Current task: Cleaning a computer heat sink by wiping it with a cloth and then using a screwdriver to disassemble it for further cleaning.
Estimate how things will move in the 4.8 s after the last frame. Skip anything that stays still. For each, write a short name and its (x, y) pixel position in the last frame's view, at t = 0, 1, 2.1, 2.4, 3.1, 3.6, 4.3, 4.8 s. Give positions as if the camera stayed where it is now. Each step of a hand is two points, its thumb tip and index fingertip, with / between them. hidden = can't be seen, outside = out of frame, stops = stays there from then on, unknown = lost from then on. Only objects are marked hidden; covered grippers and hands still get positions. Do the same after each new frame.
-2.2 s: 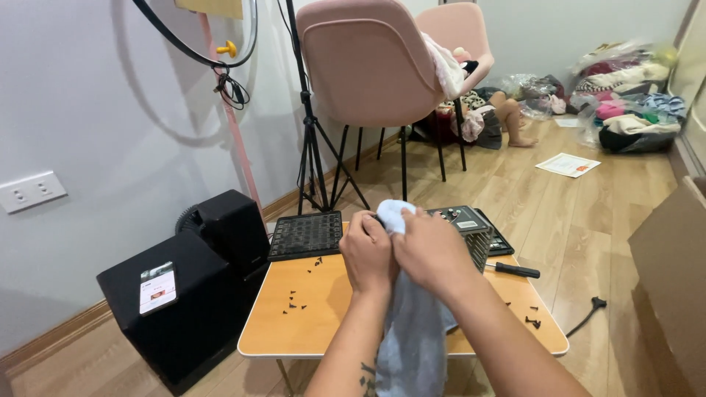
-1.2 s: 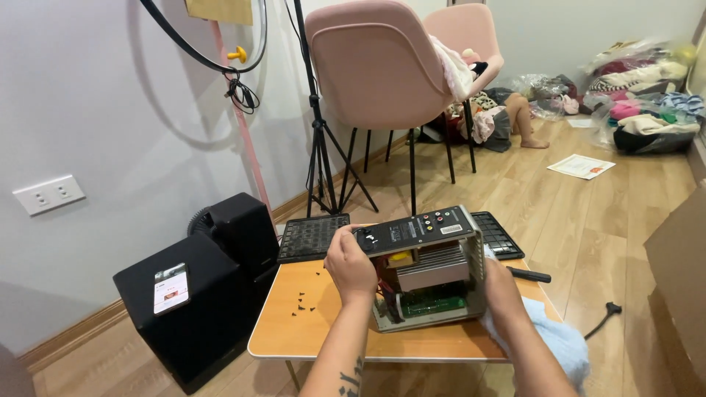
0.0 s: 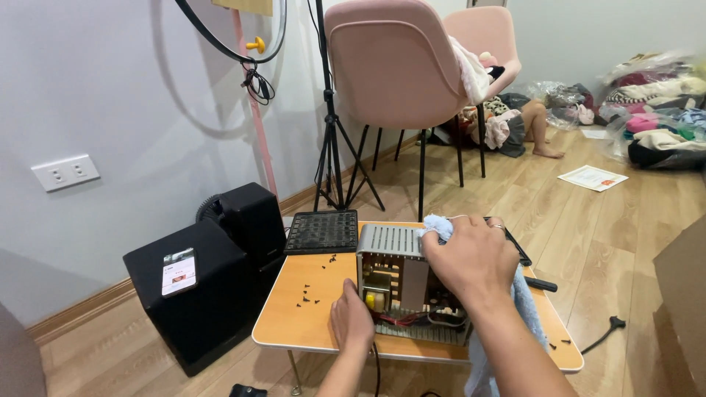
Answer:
light blue cloth: (523, 309) (438, 267) (457, 278) (477, 311) (462, 325) (466, 324) (472, 342) (470, 282)
gray open electronics chassis with heat sink: (410, 281) (449, 273) (429, 276) (409, 274) (423, 278) (424, 279) (427, 278) hidden
left hand: (345, 282)/(369, 300) (360, 233)/(367, 225) (362, 238)/(376, 227) (366, 240)/(382, 227) (365, 239)/(381, 227) (363, 236)/(380, 227) (369, 238)/(386, 226) (345, 227)/(366, 209)
right hand: (437, 233)/(460, 233) (374, 255)/(374, 243) (379, 242)/(380, 233) (425, 238)/(434, 235) (495, 236)/(481, 246) (503, 240)/(483, 240) (499, 254)/(483, 253) (385, 236)/(386, 234)

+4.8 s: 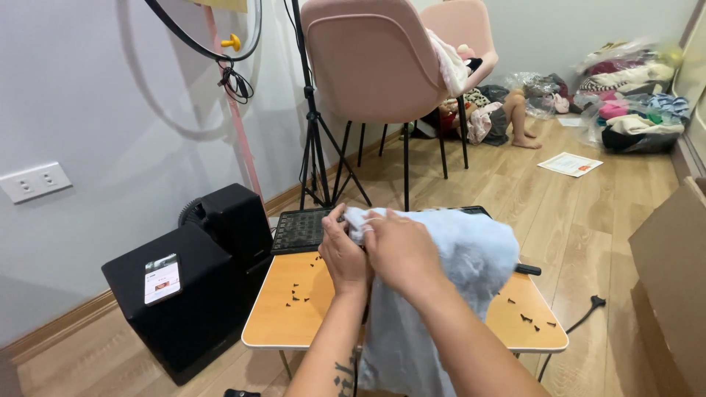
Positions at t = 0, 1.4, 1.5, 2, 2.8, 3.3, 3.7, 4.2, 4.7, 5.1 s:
light blue cloth: (452, 270) (427, 329) (428, 338) (439, 345) (457, 272) (441, 275) (447, 275) (437, 271) (445, 272) (452, 286)
gray open electronics chassis with heat sink: hidden (399, 267) (401, 268) (406, 267) (380, 267) hidden hidden hidden hidden hidden
left hand: (326, 222)/(348, 203) (326, 213)/(348, 205) (325, 215)/(344, 205) (329, 209)/(364, 216) (318, 216)/(361, 214) (315, 216)/(357, 217) (316, 217)/(358, 217) (317, 215)/(360, 217) (329, 212)/(359, 219) (355, 223)/(358, 215)
right hand: (367, 229)/(369, 227) (444, 227)/(439, 224) (472, 245)/(468, 238) (469, 276)/(467, 268) (385, 227)/(376, 232) (358, 237)/(359, 235) (356, 239)/(355, 232) (357, 237)/(357, 237) (362, 236)/(362, 228) (377, 278)/(379, 232)

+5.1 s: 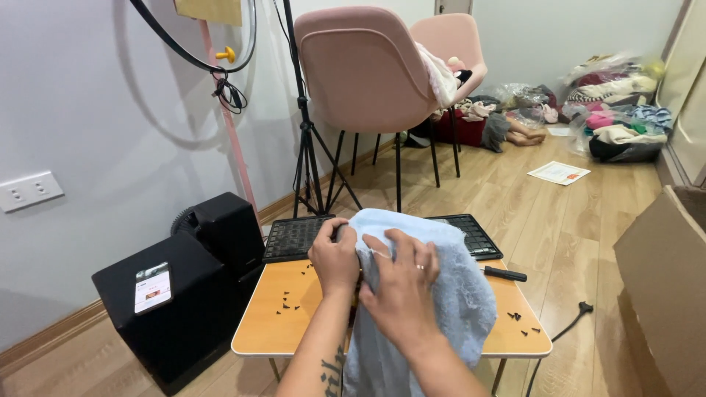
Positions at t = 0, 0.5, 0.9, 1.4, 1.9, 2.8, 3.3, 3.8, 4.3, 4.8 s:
light blue cloth: (441, 292) (401, 284) (380, 295) (412, 291) (442, 273) (425, 250) (416, 271) (403, 278) (396, 282) (403, 276)
gray open electronics chassis with heat sink: hidden (417, 256) (414, 271) (385, 241) (392, 260) (391, 277) (367, 265) (370, 263) (363, 259) (381, 264)
right hand: (368, 286)/(369, 240) (379, 350)/(379, 315) (353, 381)/(381, 355) (466, 302)/(443, 280) (386, 260)/(392, 245) (367, 254)/(374, 252) (376, 246)/(387, 255) (395, 239)/(403, 247) (383, 234)/(394, 245) (368, 246)/(370, 255)

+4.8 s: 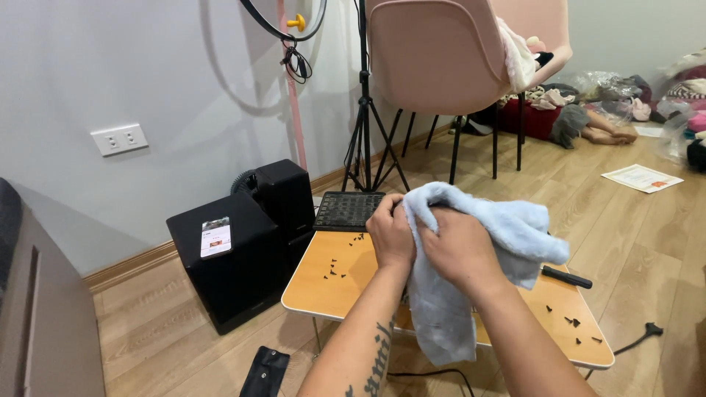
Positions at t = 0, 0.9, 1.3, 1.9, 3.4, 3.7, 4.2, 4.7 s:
light blue cloth: (458, 259) (463, 232) (462, 266) (446, 267) (491, 273) (487, 278) (450, 271) (459, 272)
gray open electronics chassis with heat sink: (434, 245) (468, 260) (468, 259) (468, 256) (442, 250) (445, 250) (437, 251) (443, 247)
left hand: (401, 208)/(411, 202) (396, 210)/(402, 207) (404, 206)/(403, 203) (381, 197)/(414, 203) (407, 205)/(415, 202) (404, 204)/(417, 203) (378, 196)/(414, 203) (390, 196)/(415, 205)
right hand: (426, 224)/(425, 234) (406, 216)/(409, 224) (421, 214)/(430, 225) (420, 224)/(433, 228) (527, 210)/(520, 233) (534, 216)/(528, 240) (462, 222)/(471, 229) (474, 216)/(490, 217)

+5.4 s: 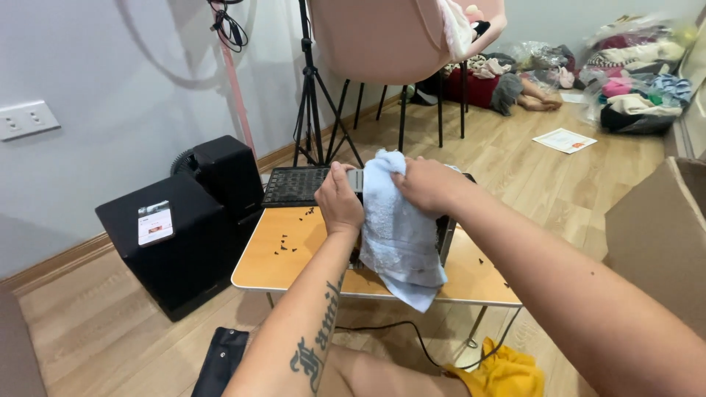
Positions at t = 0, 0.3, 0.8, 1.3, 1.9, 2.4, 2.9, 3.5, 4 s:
light blue cloth: (399, 232) (406, 206) (413, 164) (410, 178) (414, 185) (440, 200) (450, 226) (476, 209) (426, 276)
gray open electronics chassis with heat sink: (397, 215) (386, 204) (367, 187) (369, 178) (381, 177) (401, 166) (397, 182) (389, 180) (371, 190)
left hand: (333, 164)/(358, 173) (331, 165)/(358, 167) (341, 154)/(346, 153) (353, 126)/(360, 123) (363, 144)/(372, 138) (374, 133)/(376, 131) (439, 167)/(398, 147) (355, 163)/(335, 166) (331, 188)/(321, 185)
right hand: (397, 176)/(408, 177) (382, 202)/(382, 176) (381, 182)/(391, 152) (391, 161)/(390, 134) (421, 157)/(422, 141) (473, 157)/(459, 169) (476, 182)/(454, 196) (535, 170)/(500, 162) (461, 244)/(434, 249)

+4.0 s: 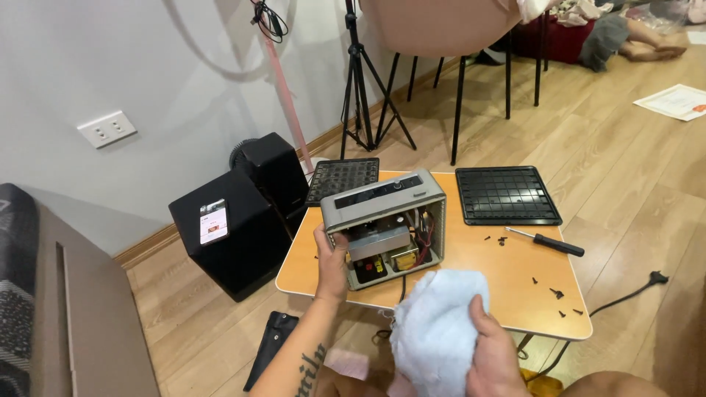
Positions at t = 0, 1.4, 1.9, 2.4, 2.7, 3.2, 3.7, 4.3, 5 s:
light blue cloth: (438, 331) (368, 297) (368, 300) (374, 258) (377, 275) (388, 275) (374, 287) (374, 309) (407, 281)
gray open electronics chassis with heat sink: (385, 229) (397, 223) (403, 217) (404, 217) (403, 217) (402, 216) (405, 220) (406, 220) (403, 212)
left hand: (338, 235)/(336, 220) (346, 213)/(346, 192) (352, 211)/(349, 191) (347, 216)/(348, 191) (350, 219)/(350, 195) (350, 218)/(348, 194) (353, 218)/(358, 196) (353, 215)/(356, 194) (357, 211)/(358, 193)
right hand: (480, 301)/(451, 298) (363, 297)/(358, 287) (370, 286)/(368, 271) (360, 268)/(350, 257) (395, 254)/(388, 225) (410, 275)/(408, 251) (371, 270)/(370, 275) (376, 270)/(367, 277) (438, 239)/(422, 241)

